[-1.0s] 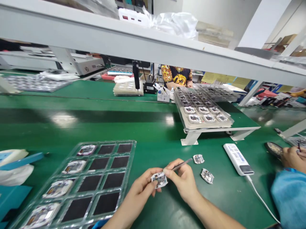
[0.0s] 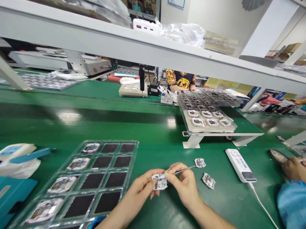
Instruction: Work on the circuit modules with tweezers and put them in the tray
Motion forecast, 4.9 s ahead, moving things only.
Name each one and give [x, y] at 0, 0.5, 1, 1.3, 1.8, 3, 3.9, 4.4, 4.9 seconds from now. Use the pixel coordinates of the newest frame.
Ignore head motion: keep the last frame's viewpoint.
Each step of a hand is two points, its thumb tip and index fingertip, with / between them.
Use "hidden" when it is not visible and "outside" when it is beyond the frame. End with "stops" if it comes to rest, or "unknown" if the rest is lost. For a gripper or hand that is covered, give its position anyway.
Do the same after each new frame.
metal tweezers: [180, 171] [179, 172] [181, 187] [181, 189] [179, 174] [178, 176] [174, 177] [179, 173] hidden
white circuit module: [160, 182] [160, 183] [157, 184] [157, 186] [158, 186] [159, 186] [156, 185] [154, 159] [152, 145]
left hand: [161, 178]/[165, 175] [160, 171]/[162, 176] [161, 172]/[161, 178] [162, 173]/[161, 179] [162, 175]/[161, 183] [162, 174]/[161, 183] [160, 178]/[161, 180] unknown
right hand: [166, 174]/[169, 174] [167, 172]/[169, 171] [163, 186]/[164, 187] [163, 186]/[163, 191] [166, 176]/[168, 177] [165, 179]/[166, 181] [164, 179]/[165, 181] [167, 174]/[168, 174] unknown

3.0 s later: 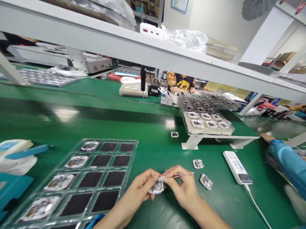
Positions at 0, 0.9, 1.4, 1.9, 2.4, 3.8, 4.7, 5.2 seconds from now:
metal tweezers: [177, 176] [173, 177] [178, 173] hidden hidden [174, 193] [177, 170] [178, 171]
white circuit module: [157, 186] [155, 184] [154, 159] [154, 145] [136, 128] stops
white circuit module: [175, 134] [175, 134] [175, 134] [175, 134] [175, 134] [157, 182] stops
right hand: [164, 178]/[165, 180] [164, 178]/[165, 180] [167, 173]/[167, 173] unknown

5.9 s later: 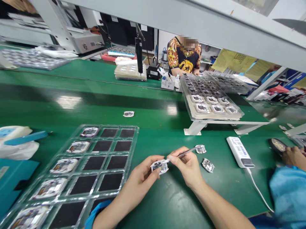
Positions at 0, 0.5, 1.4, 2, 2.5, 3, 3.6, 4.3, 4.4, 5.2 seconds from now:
metal tweezers: [182, 155] [181, 158] [181, 155] [181, 157] [181, 160] [176, 158] [178, 156] [181, 155] [181, 154] [181, 157]
left hand: [164, 170]/[164, 161] [163, 165]/[165, 159] [164, 168]/[166, 162] [164, 165]/[165, 158] [162, 162]/[163, 161] [160, 162]/[164, 162] [162, 165]/[166, 162] [163, 169]/[166, 161] [163, 170]/[166, 162] [161, 160]/[164, 163]
right hand: [169, 157]/[172, 157] [168, 161]/[171, 161] [169, 157]/[173, 158] [168, 160]/[171, 160] [167, 161]/[169, 162] [165, 162]/[168, 162] [166, 159]/[169, 159] [166, 160]/[170, 160] [166, 159]/[170, 160] [168, 159]/[171, 157]

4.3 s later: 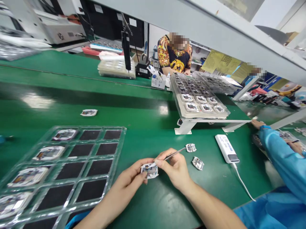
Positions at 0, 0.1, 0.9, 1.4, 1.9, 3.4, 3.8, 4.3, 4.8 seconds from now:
metal tweezers: [171, 155] [171, 155] [170, 158] [170, 171] [171, 172] [165, 163] [165, 164] [169, 166] [170, 168]
white circuit module: [150, 170] [150, 171] [149, 173] [144, 175] [144, 178] [147, 174] [144, 175] [147, 168] [142, 113]
left hand: [151, 171]/[155, 163] [151, 172]/[155, 163] [149, 162]/[153, 164] [150, 162]/[150, 167] [149, 162]/[150, 169] [151, 166]/[153, 166] [149, 165]/[151, 167] [153, 172]/[147, 165] [151, 117]/[148, 110]
right hand: [155, 161]/[159, 161] [154, 161]/[159, 161] [156, 160]/[160, 158] [153, 173]/[154, 175] [154, 173]/[155, 177] [154, 165]/[156, 165] [153, 167]/[155, 167] [156, 165]/[156, 167] [157, 166]/[158, 167]

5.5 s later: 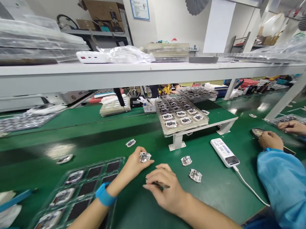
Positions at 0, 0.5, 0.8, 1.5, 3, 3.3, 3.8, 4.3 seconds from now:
metal tweezers: [158, 183] [159, 173] [155, 175] [157, 176] [158, 174] [158, 174] [159, 176] [159, 176]
white circuit module: [145, 157] [134, 190] [132, 194] [132, 193] stops
left hand: [152, 159]/[146, 155] [140, 186]/[145, 180] [136, 186]/[144, 183] [141, 188]/[145, 183] [141, 186]/[147, 186] [140, 187]/[146, 187] [143, 187]/[146, 184] [139, 184]/[146, 182]
right hand: [146, 184]/[146, 187] [146, 180]/[150, 178] [143, 184]/[148, 181] [146, 179]/[151, 178] [145, 180]/[150, 179] [145, 179]/[150, 181] [145, 180]/[149, 182] [147, 181]/[148, 181]

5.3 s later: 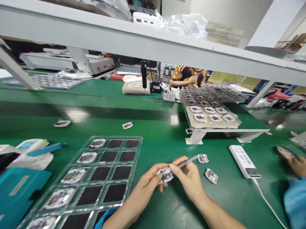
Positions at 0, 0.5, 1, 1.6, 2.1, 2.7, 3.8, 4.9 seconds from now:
metal tweezers: [181, 165] [184, 163] [184, 163] [184, 165] [184, 167] [184, 167] [183, 166] [183, 171]
white circuit module: [165, 176] [165, 175] [165, 176] [165, 176] [163, 177] [164, 177] [163, 178] [161, 183]
left hand: [164, 171]/[170, 169] [165, 175]/[169, 166] [165, 175]/[169, 172] [164, 174]/[168, 171] [163, 174]/[167, 174] [163, 174]/[168, 174] [163, 166]/[165, 174] [165, 169]/[164, 179]
right hand: [170, 165]/[172, 167] [171, 165]/[174, 166] [171, 166]/[174, 167] [172, 166]/[174, 167] [170, 169]/[172, 169] [170, 170]/[172, 171] [171, 168]/[174, 167] [169, 174]/[171, 174]

